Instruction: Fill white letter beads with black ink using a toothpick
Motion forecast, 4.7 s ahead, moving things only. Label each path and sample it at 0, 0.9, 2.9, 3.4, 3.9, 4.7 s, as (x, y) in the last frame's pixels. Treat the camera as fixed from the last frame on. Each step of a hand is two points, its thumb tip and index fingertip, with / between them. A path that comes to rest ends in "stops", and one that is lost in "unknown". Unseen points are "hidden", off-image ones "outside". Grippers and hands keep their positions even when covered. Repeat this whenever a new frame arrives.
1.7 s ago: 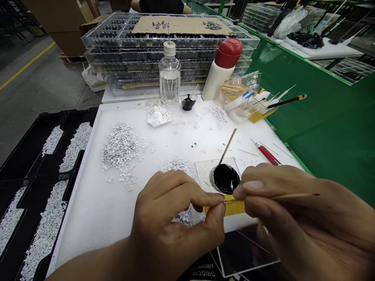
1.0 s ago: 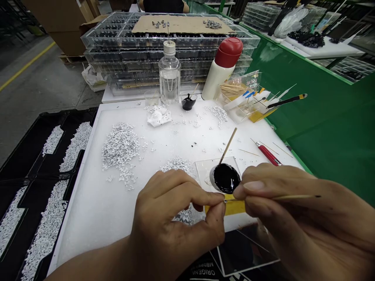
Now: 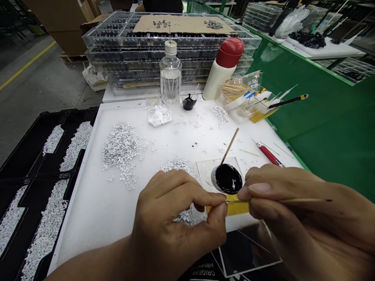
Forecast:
wooden toothpick: (281, 201) (280, 200) hidden (290, 221) hidden hidden
right hand: (241, 229)/(256, 200) (244, 202)/(244, 188) unknown

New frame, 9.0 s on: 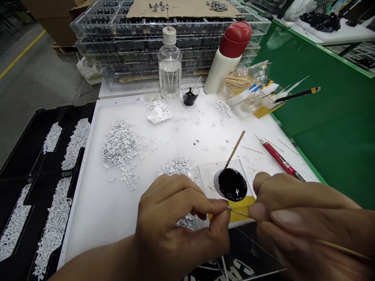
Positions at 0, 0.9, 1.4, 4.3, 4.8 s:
white letter bead: (230, 208) (229, 208) (229, 208) (227, 222) (226, 220)

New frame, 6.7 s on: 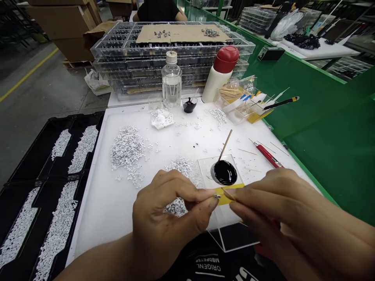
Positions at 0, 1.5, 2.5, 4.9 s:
wooden toothpick: (231, 197) (228, 197) (224, 198) (217, 207)
left hand: (212, 195)/(212, 201) (216, 201)/(229, 201) (214, 203)/(219, 208) (215, 211)/(208, 208)
right hand: (237, 207)/(226, 198) (230, 194)/(226, 201) (231, 195)/(228, 205) (233, 213)/(216, 216)

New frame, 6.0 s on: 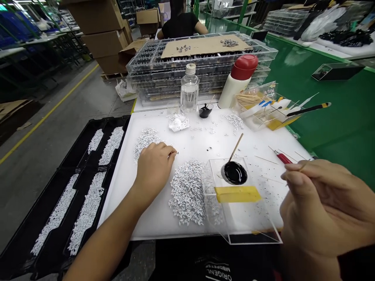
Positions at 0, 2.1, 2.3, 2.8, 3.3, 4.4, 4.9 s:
wooden toothpick: (293, 174) hidden hidden (299, 170) (275, 175) (268, 171) (282, 177)
left hand: (173, 152)/(176, 155) (199, 164)/(198, 162) (206, 170)/(213, 170) (226, 190)/(230, 192) (223, 186)/(226, 192) (221, 184)/(223, 191) (220, 182)/(224, 191)
right hand: (280, 177)/(297, 161) (283, 164)/(284, 170) (279, 158)/(289, 159) (271, 172)/(286, 162) (250, 179)/(265, 163) (249, 175)/(257, 162) (256, 182)/(268, 162)

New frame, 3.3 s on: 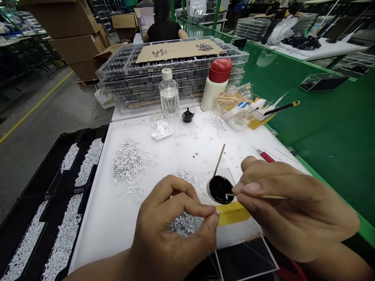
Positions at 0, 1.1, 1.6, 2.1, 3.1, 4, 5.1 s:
wooden toothpick: (258, 196) (250, 189) (265, 196) (261, 201) (253, 212) (257, 197) (253, 214)
right hand: (234, 196)/(245, 186) (232, 191)/(237, 182) (240, 199)/(248, 183) unknown

